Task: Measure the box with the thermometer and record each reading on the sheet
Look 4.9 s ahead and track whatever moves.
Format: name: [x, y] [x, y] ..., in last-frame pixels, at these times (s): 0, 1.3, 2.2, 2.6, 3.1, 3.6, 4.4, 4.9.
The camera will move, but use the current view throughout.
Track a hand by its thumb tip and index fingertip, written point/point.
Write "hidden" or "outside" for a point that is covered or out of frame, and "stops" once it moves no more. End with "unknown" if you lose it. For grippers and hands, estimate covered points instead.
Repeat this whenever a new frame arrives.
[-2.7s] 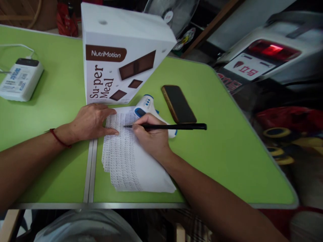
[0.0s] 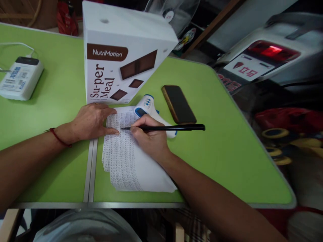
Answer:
black pen: [163, 128] [163, 128] [168, 127] [151, 140] [142, 163] stops
white and blue infrared thermometer: [152, 111] [152, 111] [152, 111] [152, 111] [146, 111] [174, 87] [154, 113] [153, 112]
white NutriMotion Super Meal box: [122, 61] [122, 61] [122, 61] [122, 61] [116, 66] [122, 71] [132, 80] [132, 79]
left hand: [118, 134]/[114, 114] [119, 134]/[114, 114] [118, 134]/[115, 114] [122, 127]/[115, 113] [104, 95]/[75, 62] unknown
right hand: [133, 128]/[134, 131] [134, 128]/[135, 132] [136, 126]/[138, 131] [138, 125]/[128, 123] [149, 118]/[154, 107] [160, 110]/[173, 90] [145, 129]/[132, 125] [143, 126]/[131, 122]

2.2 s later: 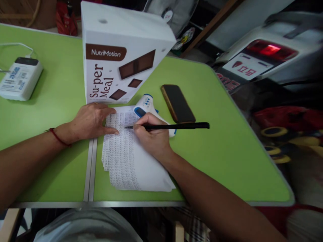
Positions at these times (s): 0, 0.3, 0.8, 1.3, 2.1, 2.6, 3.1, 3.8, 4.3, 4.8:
black pen: [167, 126] [150, 140] [142, 162] stops
white and blue infrared thermometer: [150, 110] [150, 110] [145, 111] [172, 87] [153, 112] [152, 112] [151, 111] [156, 110] [151, 107] [146, 105]
white NutriMotion Super Meal box: [121, 61] [121, 61] [115, 66] [121, 71] [131, 80] [131, 79] [132, 78] [135, 78] [119, 64] [119, 63]
left hand: [118, 134]/[114, 114] [122, 127]/[115, 113] [103, 95]/[75, 62] unknown
right hand: [136, 126]/[138, 130] [137, 125]/[127, 123] [149, 117]/[154, 106] [159, 110]/[172, 89] [144, 129]/[132, 125] [142, 125]/[131, 121] [143, 128]/[130, 123] [147, 126]/[134, 125] [141, 115]/[140, 111] [145, 112]/[149, 104]

